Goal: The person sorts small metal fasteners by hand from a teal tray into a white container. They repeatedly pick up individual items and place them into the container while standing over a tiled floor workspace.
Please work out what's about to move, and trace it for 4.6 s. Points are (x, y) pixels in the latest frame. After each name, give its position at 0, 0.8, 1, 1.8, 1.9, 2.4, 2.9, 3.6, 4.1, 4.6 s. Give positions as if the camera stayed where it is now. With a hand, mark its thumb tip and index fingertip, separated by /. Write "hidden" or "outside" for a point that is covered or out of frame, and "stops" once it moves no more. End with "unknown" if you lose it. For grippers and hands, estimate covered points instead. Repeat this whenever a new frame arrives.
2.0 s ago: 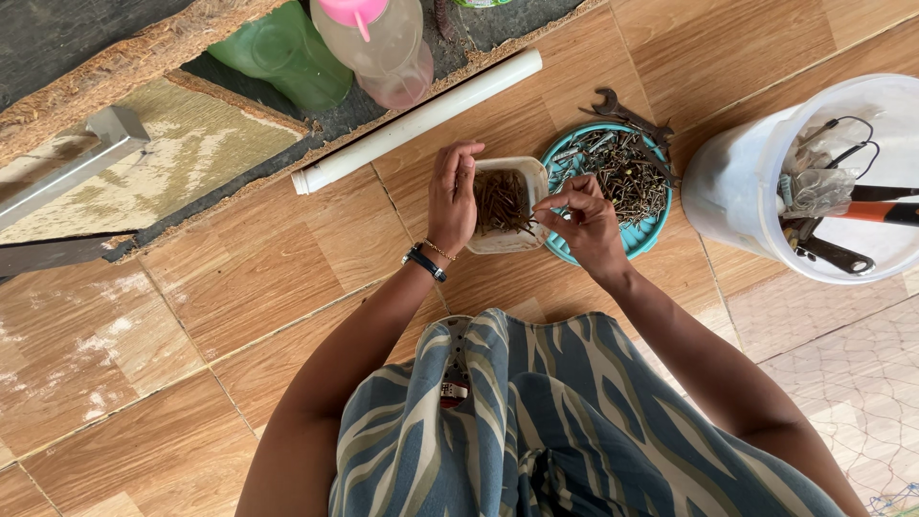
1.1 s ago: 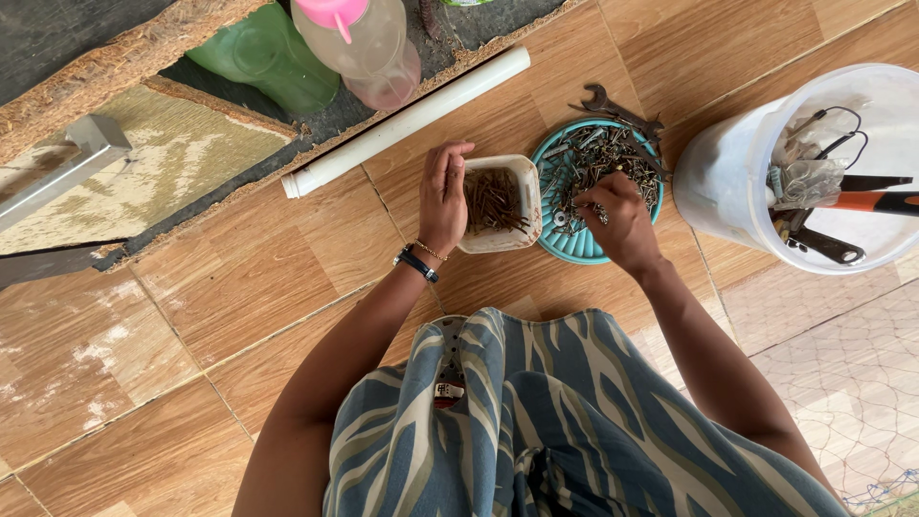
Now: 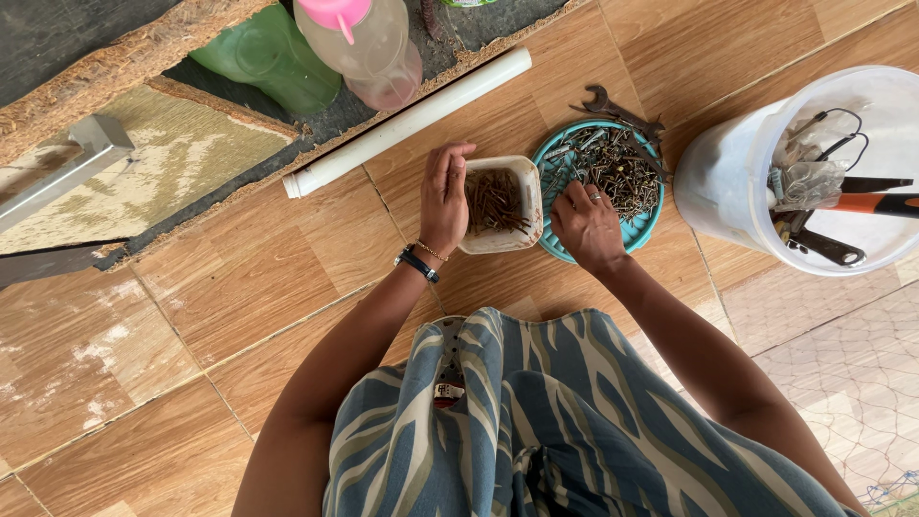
thin rusty nail: hidden (567, 184) (539, 197) hidden hidden hidden hidden hidden hidden hidden
thin rusty nail: hidden hidden hidden hidden hidden hidden hidden (563, 183) (529, 200) hidden
right hand: (552, 213)/(562, 211) (580, 187)/(577, 188) (550, 198)/(549, 204) (552, 189)/(553, 184) (563, 189)/(564, 183) (557, 207)/(568, 190) (555, 211)/(564, 190) (568, 186)/(568, 184) (542, 200)/(534, 204) (510, 228)/(504, 218)

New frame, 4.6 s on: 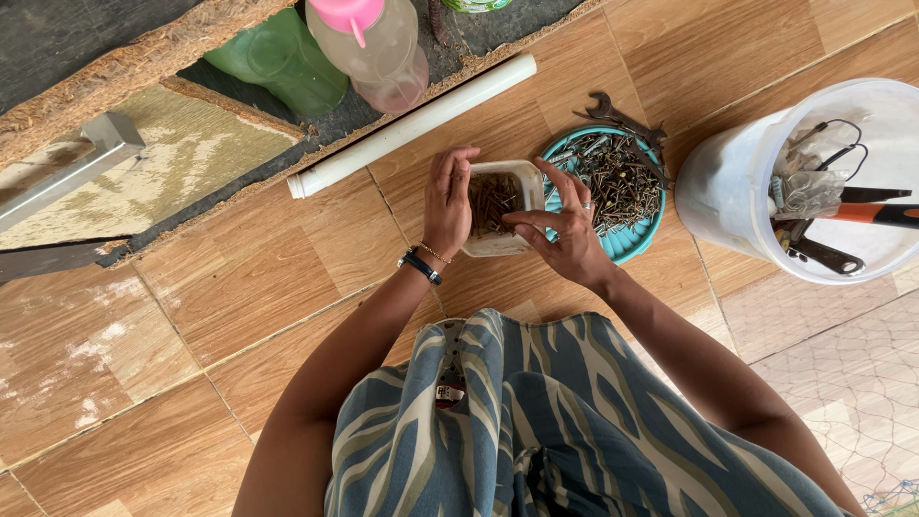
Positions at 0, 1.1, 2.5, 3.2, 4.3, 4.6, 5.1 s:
bunch of small silver screws: hidden (615, 198) (607, 208) hidden (650, 207) (640, 222) hidden
thin rusty nail: hidden hidden (586, 202) (531, 212) hidden hidden hidden
right hand: (514, 233)/(508, 223) (599, 195)/(597, 182) (591, 205)/(595, 201) (540, 217)/(546, 209) (630, 198)/(628, 191) (625, 213)/(625, 204) (606, 218)/(610, 218)

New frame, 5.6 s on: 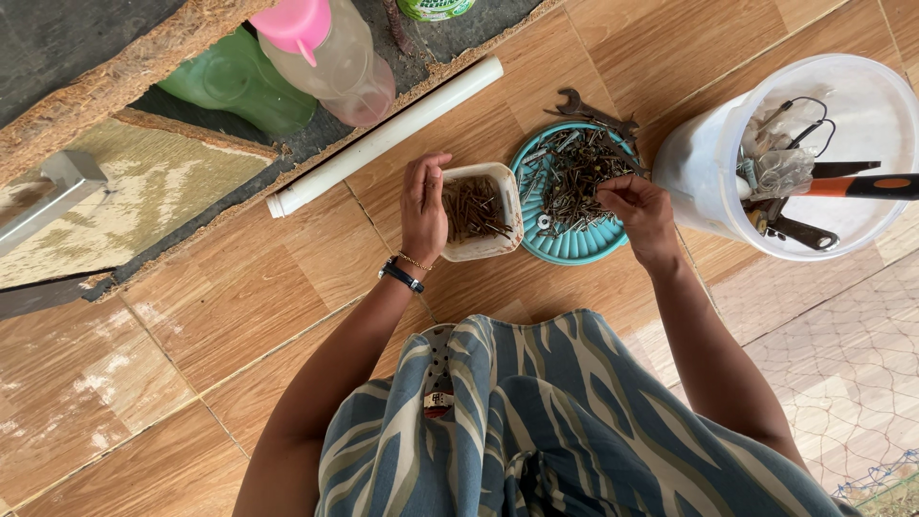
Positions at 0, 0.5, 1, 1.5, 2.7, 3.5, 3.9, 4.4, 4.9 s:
white square plastic container: (478, 211) (478, 211) (475, 206) (493, 179) (499, 165) (509, 186) (505, 181) (506, 178) (513, 183)
thin rusty nail: (593, 191) (516, 210) hidden hidden hidden hidden hidden hidden hidden
thin rusty nail: hidden hidden hidden hidden hidden hidden (562, 183) (524, 190) hidden
left hand: (433, 166)/(450, 159) (434, 164)/(449, 159) (432, 162)/(445, 151) (439, 136)/(454, 122) (454, 119)/(464, 117) (477, 130)/(487, 126) (476, 142)/(475, 118) (479, 139)/(484, 120) (483, 140)/(490, 128)
right hand: (600, 192)/(600, 187) (530, 207)/(528, 203) (529, 205)/(526, 202) (625, 205)/(621, 194) (629, 220)/(629, 218) (633, 204)/(632, 200) (567, 189)/(566, 185) (528, 196)/(530, 187) (641, 214)/(642, 203)

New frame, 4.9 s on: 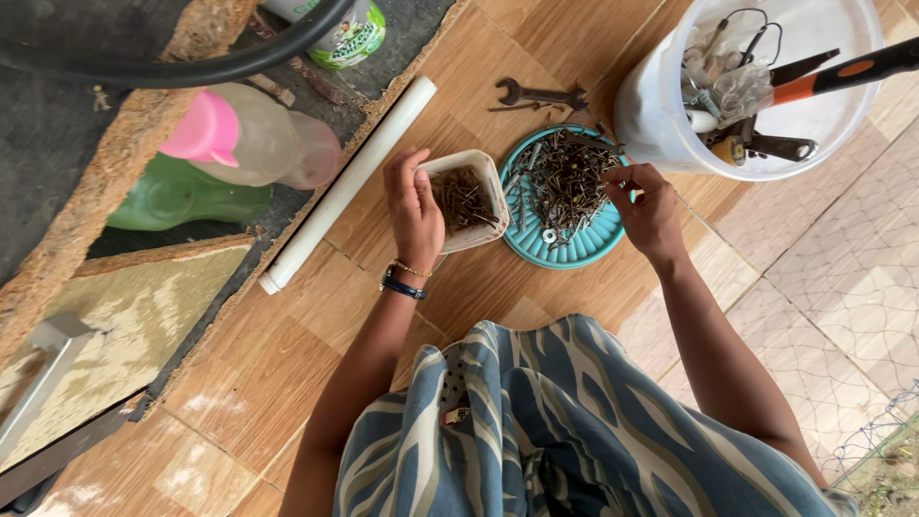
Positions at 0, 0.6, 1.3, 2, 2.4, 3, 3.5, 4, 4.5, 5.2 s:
bunch of small silver screws: hidden hidden (614, 207) (626, 205) (624, 203) (546, 207) (535, 218) hidden hidden hidden
thin rusty nail: hidden hidden hidden hidden (589, 199) (509, 211) (490, 216) hidden hidden hidden
left hand: (421, 169)/(427, 153) (423, 171)/(430, 155) (423, 171)/(431, 156) (421, 171)/(430, 157) (422, 171)/(427, 158) (439, 183)/(436, 148) (440, 190)/(438, 142) (435, 188)/(443, 157) (413, 185)/(397, 175) (413, 192)/(410, 207)
right hand: (608, 186)/(605, 175) (609, 198)/(605, 187) (600, 199)/(601, 197) (600, 203)/(598, 197) (599, 202)/(597, 196) (518, 211)/(516, 207) (500, 221)/(496, 216) (563, 194)/(559, 188) (577, 205)/(577, 197) (573, 208)/(576, 200)

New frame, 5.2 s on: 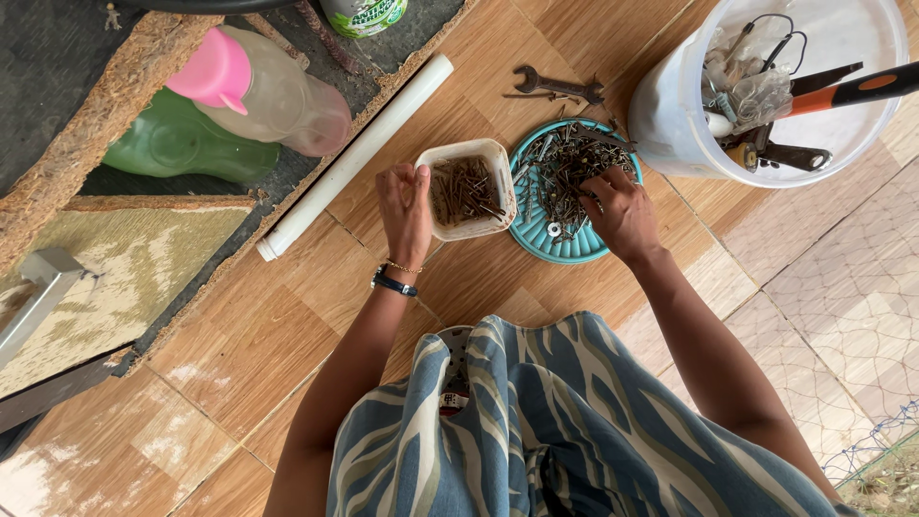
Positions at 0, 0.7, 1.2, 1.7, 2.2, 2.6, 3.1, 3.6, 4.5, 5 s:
bunch of small silver screws: hidden hidden (546, 200) hidden hidden hidden hidden hidden hidden (564, 199)
thin rusty nail: hidden (576, 190) (499, 195) (480, 205) hidden hidden hidden hidden hidden hidden
long dark nail: hidden hidden hidden hidden hidden hidden hidden hidden (575, 175) (510, 190)
left hand: (423, 168)/(418, 183) (412, 163)/(415, 153) (411, 161)/(417, 154) (412, 160)/(417, 150) (466, 183)/(462, 144) (469, 183)/(465, 141) (469, 186)/(464, 140) (471, 185)/(465, 141) (457, 181)/(459, 139) (443, 184)/(455, 140)
right hand: (584, 197)/(587, 189) (585, 189)/(582, 186) (506, 206)/(506, 195) (490, 210)/(488, 195) (575, 190)/(570, 174) (588, 205)/(590, 191) (576, 210)/(577, 171) (575, 211)/(580, 177) (592, 184)/(593, 173) (536, 205)/(536, 194)

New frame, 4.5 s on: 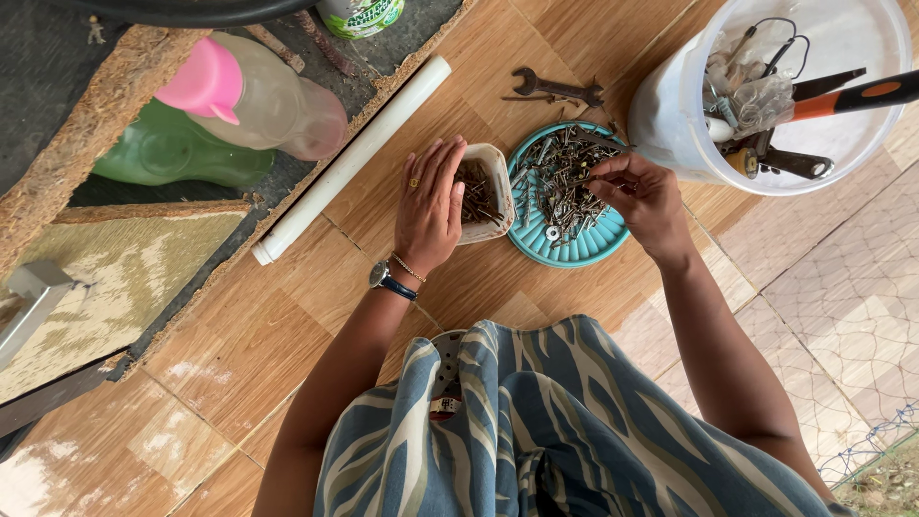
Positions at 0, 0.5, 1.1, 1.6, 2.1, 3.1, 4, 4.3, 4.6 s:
bunch of small silver screws: hidden (566, 202) (535, 201) (552, 205) hidden hidden hidden (590, 197) (550, 205)
long dark nail: (577, 178) (512, 193) (492, 193) hidden hidden hidden hidden hidden hidden
thin rusty nail: hidden hidden hidden hidden hidden hidden hidden (554, 187) (507, 198)
left hand: (458, 184)/(461, 142) (444, 187)/(456, 143) (443, 194)/(457, 142) stops
right hand: (594, 186)/(595, 176) (537, 208)/(537, 196) (499, 208)/(500, 198) (518, 205)/(519, 198) (594, 186)/(594, 177) (602, 195)/(606, 194) (598, 191)/(601, 192) (565, 185)/(567, 188) (520, 201)/(520, 199)

